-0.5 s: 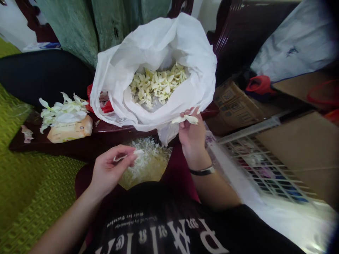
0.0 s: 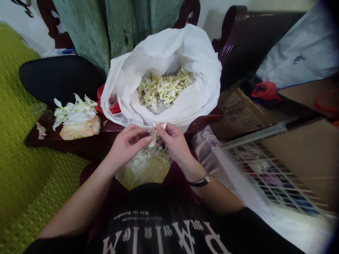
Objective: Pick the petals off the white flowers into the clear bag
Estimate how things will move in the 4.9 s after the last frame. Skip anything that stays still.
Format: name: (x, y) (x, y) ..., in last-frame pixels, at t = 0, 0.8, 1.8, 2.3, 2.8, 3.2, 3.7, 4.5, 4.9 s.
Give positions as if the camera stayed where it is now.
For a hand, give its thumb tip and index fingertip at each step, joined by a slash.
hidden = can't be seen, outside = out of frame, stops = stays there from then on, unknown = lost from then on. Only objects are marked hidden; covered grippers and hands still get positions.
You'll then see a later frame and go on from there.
white three-petal flower: (155, 136) (152, 140) (145, 146) (145, 144) (145, 146) (147, 148) (151, 143) (160, 141) (157, 142)
left hand: (153, 142)/(151, 133) (154, 136)/(147, 143) (148, 138)/(146, 136) (143, 132)/(141, 134) (147, 143)/(144, 137) (146, 142)/(143, 142) (139, 135)/(139, 136) (153, 136)/(151, 133) (158, 139)/(158, 139)
right hand: (158, 127)/(155, 131) (154, 133)/(150, 134) (154, 147)/(145, 144) (155, 153)/(146, 151) (155, 153)/(145, 150) (159, 151)/(151, 149) (166, 150)/(159, 150) (161, 134)/(159, 131) (158, 134)/(150, 131)

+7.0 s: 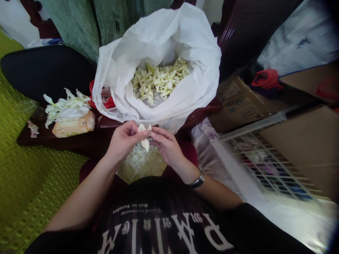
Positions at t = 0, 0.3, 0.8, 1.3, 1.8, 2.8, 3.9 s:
white three-petal flower: (145, 136) (148, 131) (144, 131) (148, 129) (145, 135) (142, 132) (144, 133)
left hand: (149, 133)/(138, 137) (147, 131)/(141, 134) (144, 129)/(139, 130) (140, 129)/(135, 127) (153, 136)/(151, 134) (136, 123)/(126, 129) (139, 124)/(141, 123)
right hand: (150, 134)/(148, 130) (151, 130)/(150, 128) (151, 131)/(150, 129) (166, 119)/(163, 122) (148, 130)/(147, 127) (160, 123)/(159, 127) (146, 131)/(149, 132)

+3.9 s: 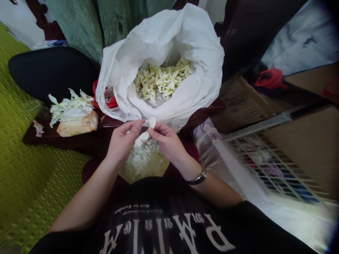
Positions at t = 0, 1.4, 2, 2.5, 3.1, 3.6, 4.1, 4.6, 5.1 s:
white three-petal flower: (146, 133) (142, 135) (141, 139) (144, 128) (142, 135) (145, 135) (144, 137) (147, 136) (148, 124)
left hand: (142, 123)/(144, 123) (143, 131)/(143, 128) (147, 136)/(139, 140) (138, 127)/(135, 131) (141, 130)/(139, 129) (143, 134)/(146, 132) (148, 135)/(145, 140) (146, 134)/(140, 139) (133, 123)/(131, 129)
right hand: (149, 131)/(151, 132) (146, 132)/(148, 132) (144, 136)/(144, 133) (160, 121)/(159, 125) (155, 131)/(155, 120) (149, 132)/(148, 134) (145, 133)/(145, 131) (152, 125)/(150, 130) (174, 116)/(171, 121)

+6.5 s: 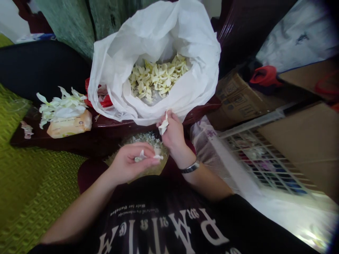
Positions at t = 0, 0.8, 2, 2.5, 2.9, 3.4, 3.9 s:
white three-petal flower: (164, 125) (145, 132) (141, 134) (143, 124) (145, 124) (146, 130) (143, 139)
left hand: (160, 163)/(158, 166) (150, 129)/(151, 128) (144, 129)/(133, 135) (129, 118)/(123, 127) (132, 119)/(126, 126) (148, 138)/(142, 137) (142, 147)/(134, 145)
right hand: (168, 106)/(166, 116) (147, 128)/(143, 118) (142, 130)/(142, 129) (167, 117)/(164, 122) (166, 112)/(165, 118) (154, 117)/(156, 121) (147, 140)/(147, 143)

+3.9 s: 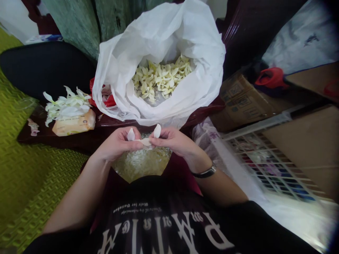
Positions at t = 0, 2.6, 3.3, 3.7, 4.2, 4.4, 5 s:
white three-petal flower: (146, 139) (171, 99) hidden hidden hidden hidden (146, 127)
left hand: (145, 146)/(137, 144) (162, 92)/(163, 87) (157, 103)/(161, 84) (156, 106)/(156, 78) (153, 106)/(151, 92) (148, 109)/(148, 105) (95, 94)/(106, 94)
right hand: (150, 139)/(150, 143) (189, 102)/(180, 95) (163, 106)/(152, 95) (164, 104)/(152, 91) (153, 113)/(144, 108) (152, 111)/(140, 112) (150, 115)/(142, 109)

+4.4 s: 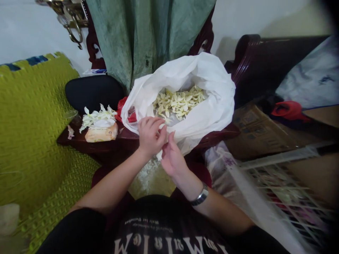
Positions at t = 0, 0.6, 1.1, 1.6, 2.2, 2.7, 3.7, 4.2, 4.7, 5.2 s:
white three-petal flower: hidden (163, 143) (172, 153) (173, 147) (162, 147) (160, 150) (149, 150) (155, 150) (157, 151) (154, 148)
left hand: (167, 127)/(167, 124) (129, 113)/(136, 113) (129, 113)/(129, 113) (118, 100)/(115, 95) (162, 142)/(163, 143) (164, 144)/(163, 145) (159, 144)/(156, 144) (167, 146)/(160, 147) (165, 148)/(157, 152) (158, 141)/(157, 142)
right hand: (170, 129)/(160, 129) (168, 133)/(161, 126) (178, 142)/(169, 137) (187, 136)/(173, 128) (169, 142)/(162, 135) (164, 147)/(166, 148) (170, 143)/(171, 143) (159, 153)/(159, 147) (161, 151)/(163, 152) (171, 146)/(169, 139)

